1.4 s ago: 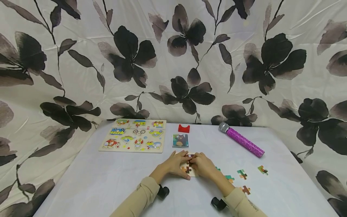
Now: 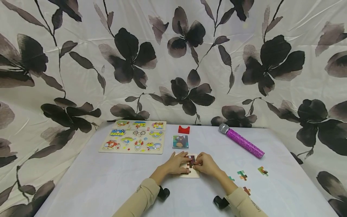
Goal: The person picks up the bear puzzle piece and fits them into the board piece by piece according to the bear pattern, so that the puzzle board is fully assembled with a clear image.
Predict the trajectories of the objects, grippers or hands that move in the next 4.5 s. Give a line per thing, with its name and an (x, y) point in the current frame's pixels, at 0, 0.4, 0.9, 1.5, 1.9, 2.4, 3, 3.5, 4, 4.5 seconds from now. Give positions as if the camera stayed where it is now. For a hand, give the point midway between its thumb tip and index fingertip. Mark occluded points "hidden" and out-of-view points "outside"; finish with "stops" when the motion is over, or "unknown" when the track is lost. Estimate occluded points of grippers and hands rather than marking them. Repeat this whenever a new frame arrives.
teal and orange jigsaw piece: (230, 179) (230, 179) (230, 179) (230, 179) (230, 179) (230, 179) (230, 179) (228, 181) (229, 179) (224, 169)
left hand: (185, 164) (186, 164) (186, 164) (186, 164) (185, 161) (183, 167) (181, 166) (177, 165) stops
right hand: (189, 165) (190, 166) (189, 166) (219, 164) (226, 172) (227, 172) (228, 173) (219, 173) (218, 178) (217, 165)

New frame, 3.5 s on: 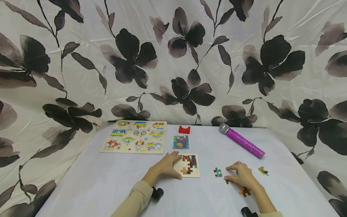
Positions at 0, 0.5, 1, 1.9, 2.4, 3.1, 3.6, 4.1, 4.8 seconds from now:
teal and orange jigsaw piece: (228, 180) (229, 178) (224, 169) (204, 139) (201, 138) (201, 140) (198, 140) (187, 152) (180, 166)
right hand: (219, 172) (218, 178) (217, 165) (201, 137) (199, 137) (199, 139) (196, 140) (182, 151) (174, 166)

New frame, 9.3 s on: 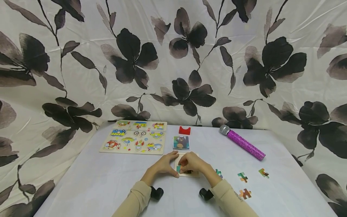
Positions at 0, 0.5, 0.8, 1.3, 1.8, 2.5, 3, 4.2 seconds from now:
right hand: (174, 167) (175, 167) (176, 165) (180, 170) stops

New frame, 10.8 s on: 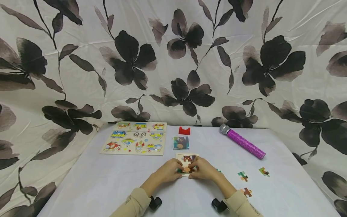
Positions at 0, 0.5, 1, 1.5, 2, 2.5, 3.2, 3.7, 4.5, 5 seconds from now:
orange and brown jigsaw piece: (188, 170) (188, 163) stops
right hand: (183, 170) (184, 163) (182, 163) (182, 165) stops

